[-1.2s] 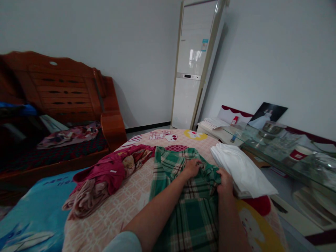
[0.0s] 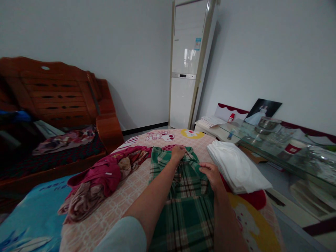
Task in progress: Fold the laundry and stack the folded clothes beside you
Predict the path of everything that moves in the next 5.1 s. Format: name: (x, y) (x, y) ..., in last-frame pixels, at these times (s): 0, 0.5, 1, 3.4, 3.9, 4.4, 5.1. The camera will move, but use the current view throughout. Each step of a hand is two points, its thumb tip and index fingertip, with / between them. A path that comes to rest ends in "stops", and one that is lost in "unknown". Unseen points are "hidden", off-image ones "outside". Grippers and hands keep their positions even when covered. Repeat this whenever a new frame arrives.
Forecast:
green plaid shirt: (185, 197) (185, 198) (188, 198) (185, 198) (185, 199) (185, 199) (177, 198)
left hand: (184, 151)/(185, 151) (179, 154)/(181, 151) (189, 153)/(190, 152) (182, 153)/(182, 153) (182, 155)/(181, 154) (183, 153)/(185, 149) (164, 170)/(168, 169)
right hand: (199, 169)/(197, 167) (197, 176)/(197, 178) (212, 177)/(213, 183) unknown

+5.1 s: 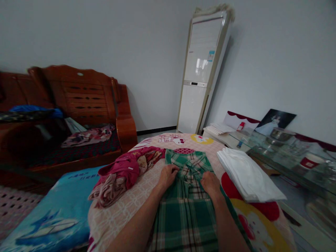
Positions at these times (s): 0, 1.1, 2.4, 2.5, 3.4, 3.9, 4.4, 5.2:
green plaid shirt: (188, 199) (190, 201) (194, 205) (194, 206) (197, 208) (193, 200) (191, 183) (188, 178)
left hand: (176, 171)/(180, 170) (184, 162)/(187, 157) (182, 207)/(181, 201) (182, 208)/(182, 204) (184, 216)/(186, 208) (183, 184)/(185, 185) (181, 154)/(182, 154) (178, 172)/(180, 163)
right hand: (205, 180)/(203, 180) (203, 175)/(201, 177) (220, 208)/(214, 202) (222, 211)/(215, 205) (226, 221)/(218, 217) (217, 186)/(212, 183) (207, 157)/(203, 155) (203, 173)/(201, 167)

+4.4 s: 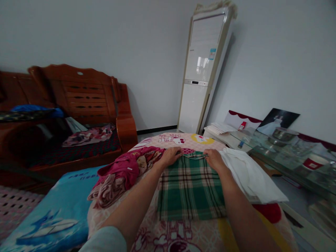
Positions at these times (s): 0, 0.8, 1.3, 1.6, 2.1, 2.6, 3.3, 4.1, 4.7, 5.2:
green plaid shirt: (191, 184) (188, 179) (191, 180) (192, 181) (191, 182) (192, 182) (191, 181) (189, 188) (188, 190) (187, 192)
left hand: (181, 155)/(182, 155) (178, 172)/(180, 163) (162, 189)/(159, 197) (164, 198)/(165, 197) (165, 198)/(161, 203) (167, 202)/(161, 205) (160, 201)/(161, 196) (156, 209)/(168, 207) (166, 160)/(168, 154) (167, 159)/(169, 156)
right hand: (207, 157)/(203, 156) (204, 174)/(202, 168) (229, 194)/(231, 206) (229, 195)/(230, 206) (227, 201)/(226, 204) (226, 201)/(229, 208) (228, 202)/(231, 210) (229, 214)/(235, 221) (211, 166)/(212, 161) (205, 157)/(206, 156)

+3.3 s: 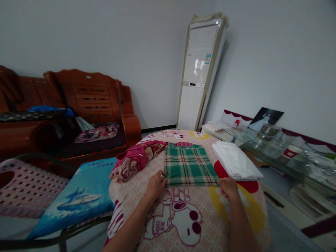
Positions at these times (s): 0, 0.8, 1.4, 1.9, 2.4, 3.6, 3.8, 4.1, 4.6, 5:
green plaid shirt: (189, 165) (187, 169) (187, 174) (186, 176) (186, 176) (188, 178) (188, 178) (187, 178) (189, 178) (185, 179)
left hand: (164, 179)/(165, 176) (162, 184)/(171, 183) (168, 151)/(170, 146) (169, 150)/(170, 148) (170, 150)/(170, 149) (162, 176)/(169, 175) (164, 173)/(170, 173) (167, 175)/(168, 178) (167, 171)/(173, 165) (161, 174)/(167, 166)
right hand: (218, 181)/(220, 186) (218, 188)/(222, 192) (205, 155)/(206, 151) (201, 149)/(202, 147) (200, 149)/(203, 149) (212, 169)/(211, 172) (214, 167)/(212, 172) (212, 170)/(211, 175) (210, 170)/(208, 169) (206, 174)/(202, 170)

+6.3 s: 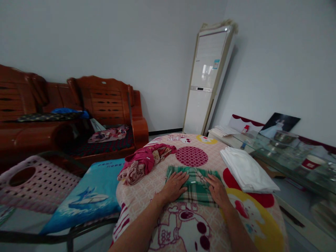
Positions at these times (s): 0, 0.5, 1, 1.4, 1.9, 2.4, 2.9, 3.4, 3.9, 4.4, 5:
green plaid shirt: (194, 185) (193, 185) (194, 185) (194, 184) (193, 184) (192, 184) (191, 185) (193, 184) (205, 178) (248, 159) (248, 169)
left hand: (186, 189)/(190, 177) (186, 189)/(188, 173) (186, 189)/(187, 170) (186, 190)/(186, 174) (186, 188)/(186, 173) (170, 172)/(167, 169) (171, 173)/(166, 172) (170, 173)/(171, 172) (187, 155)/(189, 156) (242, 137)/(241, 127) (188, 166)/(192, 160)
right hand: (211, 185)/(204, 178) (206, 182)/(208, 170) (204, 183)/(206, 173) (202, 184)/(205, 174) (202, 183)/(206, 174) (219, 180)/(222, 178) (216, 179)/(219, 177) (216, 179)/(217, 174) (232, 179)/(230, 172) (262, 175)/(271, 170) (222, 171)/(219, 167)

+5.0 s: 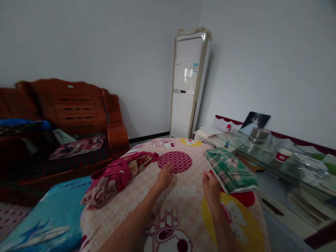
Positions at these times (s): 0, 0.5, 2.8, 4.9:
magenta garment: (117, 172) (116, 171) (176, 176) (180, 173)
pale pink floral garment: (100, 193) (100, 193) (123, 190) (112, 186)
left hand: (171, 174)/(175, 167) (138, 169)/(141, 161) (122, 171)/(121, 165) (150, 153)/(156, 154)
right hand: (205, 176)/(202, 172) (191, 183)/(188, 181) (191, 183)/(190, 177) (212, 149)/(211, 144)

